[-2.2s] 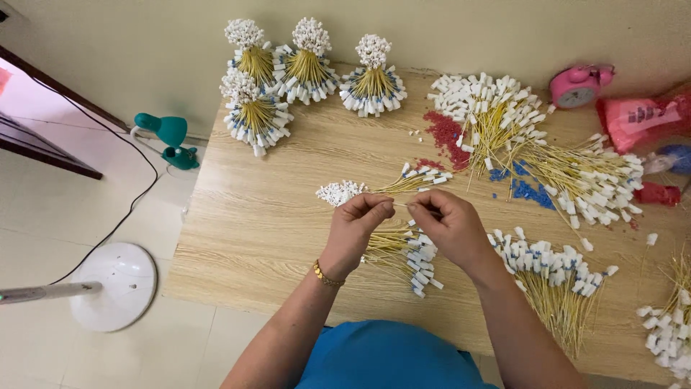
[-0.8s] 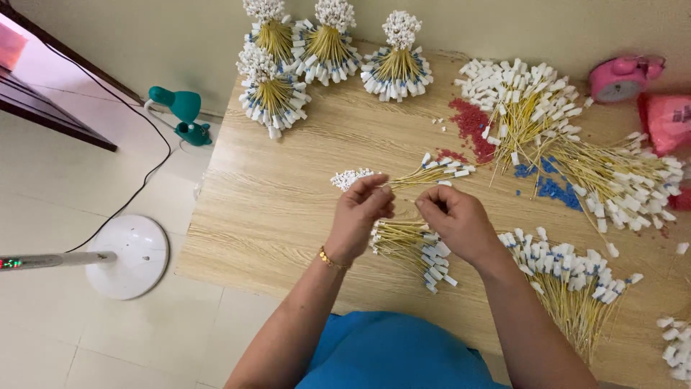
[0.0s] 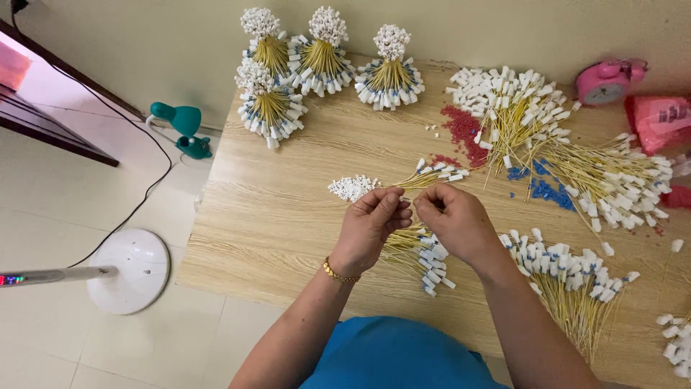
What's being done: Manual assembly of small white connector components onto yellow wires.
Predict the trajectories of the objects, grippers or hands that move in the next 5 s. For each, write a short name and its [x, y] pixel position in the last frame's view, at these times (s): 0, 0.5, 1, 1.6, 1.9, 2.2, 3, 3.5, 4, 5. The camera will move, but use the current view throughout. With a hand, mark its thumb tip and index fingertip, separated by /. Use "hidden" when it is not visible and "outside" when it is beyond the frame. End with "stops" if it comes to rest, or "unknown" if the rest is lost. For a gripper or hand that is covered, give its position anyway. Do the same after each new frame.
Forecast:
yellow wire with white and blue end: [412, 202] [413, 203] [413, 202] [403, 216] hidden hidden hidden hidden hidden hidden
yellow wire with white and blue end: [415, 186] [415, 186] [415, 186] [415, 186] [415, 186] [414, 192] [446, 197] [419, 201] [419, 198] [440, 204]
left hand: [390, 197]/[400, 192] [392, 199]/[401, 195] [397, 199]/[404, 197] [393, 214]/[397, 215] [361, 224]/[360, 221] [371, 213]/[371, 208] [402, 205]/[406, 207] [411, 205]/[414, 204] [404, 202]/[411, 198] [382, 183]/[374, 180]
right hand: [418, 204]/[420, 208] [418, 204]/[422, 206] [417, 205]/[421, 206] [405, 218]/[407, 221] [437, 196]/[441, 191] [431, 199]/[436, 193] [475, 200]/[480, 197] [421, 205]/[426, 197] [424, 202]/[422, 204] [441, 213]/[441, 215]

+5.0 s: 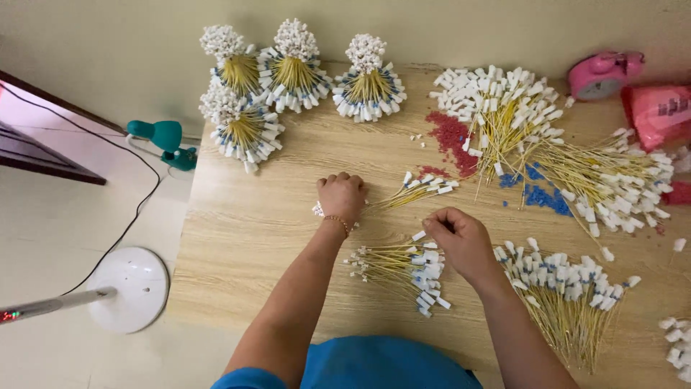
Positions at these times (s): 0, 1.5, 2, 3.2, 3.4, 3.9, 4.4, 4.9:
yellow wire with white and blue end: [422, 221] [402, 235] [393, 231] hidden hidden hidden hidden hidden
yellow wire with white and blue end: hidden hidden hidden [428, 192] [434, 196] [453, 203] [405, 222] [400, 219]
left hand: [366, 190]/[358, 187] [385, 228]/[394, 216] [383, 225]/[388, 217] [372, 230]/[374, 224] [404, 214]/[400, 195] [416, 214]/[417, 211] [396, 229]/[400, 223] [389, 224]/[397, 216]
right hand: [427, 225]/[427, 227] [408, 234]/[414, 233] [396, 229]/[400, 235] [455, 192]/[456, 185] [466, 195]/[468, 186] [494, 204]/[500, 198] [410, 230]/[414, 222] [408, 225]/[406, 226]

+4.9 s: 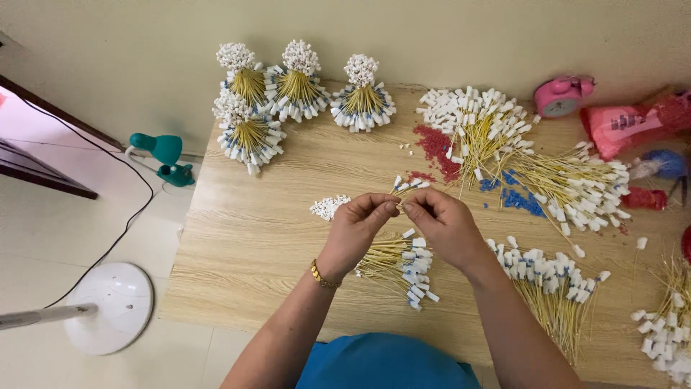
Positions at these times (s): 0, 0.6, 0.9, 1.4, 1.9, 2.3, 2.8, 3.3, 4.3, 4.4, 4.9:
yellow wire with white and blue end: [401, 203] [404, 253] [397, 241] [396, 221] [402, 214] [402, 213] [401, 215] [399, 219] hidden hidden hidden
yellow wire with white and blue end: [407, 209] [407, 209] [407, 209] hidden hidden hidden hidden hidden [404, 216] [403, 214] [427, 210]
left hand: [391, 208]/[397, 202] [340, 235]/[337, 233] [353, 230]/[345, 228] [366, 213]/[366, 209] [380, 213]/[387, 206] [381, 215]/[388, 208] [382, 217]/[389, 211] [385, 218]/[392, 213] [363, 226]/[365, 221] [377, 217]/[376, 207] [389, 220]/[390, 221]
right hand: [407, 207]/[405, 210] [405, 256]/[408, 260] [399, 245]/[403, 252] [401, 223]/[403, 229] [407, 218]/[410, 223] [407, 219]/[411, 223] [407, 221]/[411, 223] [403, 222]/[405, 227] [425, 223]/[433, 217] [425, 222]/[433, 215] [461, 210]/[468, 201]

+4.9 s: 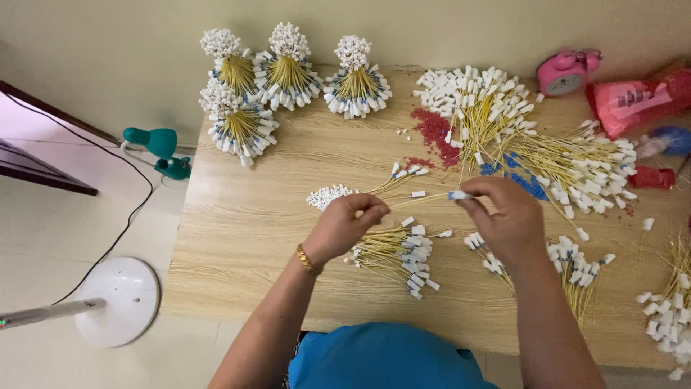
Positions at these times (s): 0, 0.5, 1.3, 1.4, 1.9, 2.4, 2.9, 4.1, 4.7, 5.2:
yellow wire with white and blue end: [423, 200] [392, 208] [390, 206] [389, 206] [388, 205] [401, 229] [401, 229] [396, 211] [396, 214] [388, 222]
left hand: [383, 212]/[384, 213] [382, 209]/[387, 212] [378, 207]/[382, 208] [378, 205]/[381, 209] [378, 207]/[382, 207] [351, 222]/[354, 220] [354, 216]/[351, 215] [376, 214]/[382, 208] [378, 215]/[384, 208] [379, 222]/[383, 218]
right hand: [458, 200]/[464, 191] [397, 212]/[400, 207] [400, 207]/[401, 210] [399, 208]/[400, 210] [396, 210]/[396, 209] [403, 232]/[408, 236] [404, 230]/[408, 235] [401, 211]/[403, 217] [400, 216]/[406, 217] [391, 222]/[396, 223]

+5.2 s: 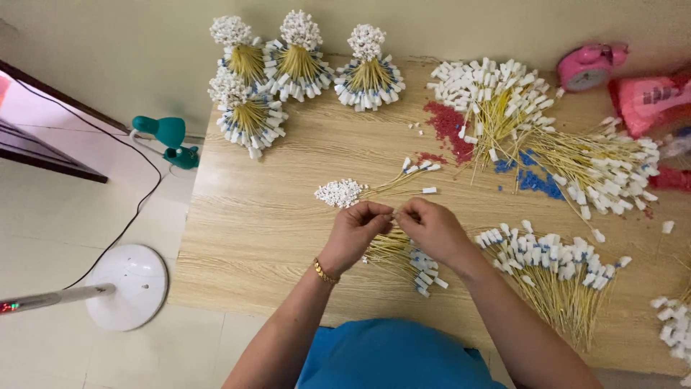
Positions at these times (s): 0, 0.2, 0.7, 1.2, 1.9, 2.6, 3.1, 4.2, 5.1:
yellow wire with white and blue end: [404, 192] [404, 192] [408, 190] [431, 204] [393, 207] [396, 205] [391, 206] [393, 218] [398, 217]
left hand: [386, 216]/[390, 213] [365, 225]/[368, 221] [390, 208]/[391, 194] [395, 215]/[393, 213] [389, 209]/[392, 207] [387, 206]/[392, 199] [383, 203]/[387, 206] [384, 218]/[388, 223] [363, 204]/[359, 202]
right hand: [398, 216]/[403, 217] [414, 210]/[414, 211] [424, 201]/[426, 195] [474, 193]/[463, 194] [399, 210]/[403, 207] [406, 206]/[404, 206] [401, 211]/[401, 209] [401, 223]/[404, 222] [407, 216]/[408, 220]

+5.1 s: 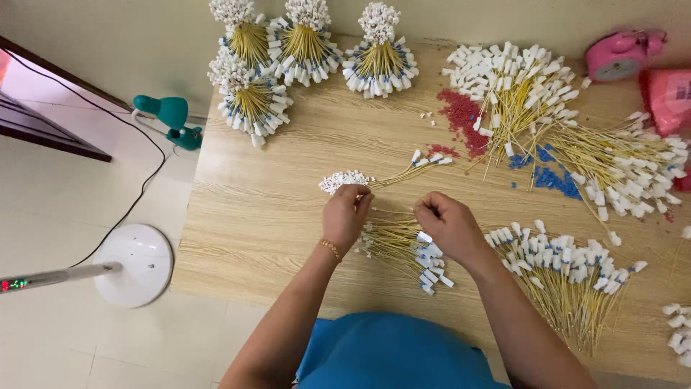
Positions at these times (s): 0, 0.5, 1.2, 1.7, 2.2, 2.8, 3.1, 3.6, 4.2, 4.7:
yellow wire with white and blue end: hidden hidden hidden hidden [416, 173] [434, 197] [447, 197] [410, 211] [411, 209] [413, 223]
left hand: [371, 196]/[366, 194] [395, 211]/[397, 200] [393, 216]/[400, 206] [390, 220]/[394, 215] [368, 219]/[368, 213] [435, 196]/[433, 189] [402, 209]/[401, 208] [405, 214]/[404, 210] [399, 213]/[400, 209] [372, 219]/[370, 211]
right hand: [417, 210]/[418, 215] [418, 213]/[420, 215] [414, 221]/[421, 220] [402, 219]/[405, 220] [445, 172]/[449, 157] [455, 201]/[462, 195] [492, 201]/[502, 194] [413, 220]/[413, 205] [419, 216]/[419, 212] [417, 232]/[421, 231]

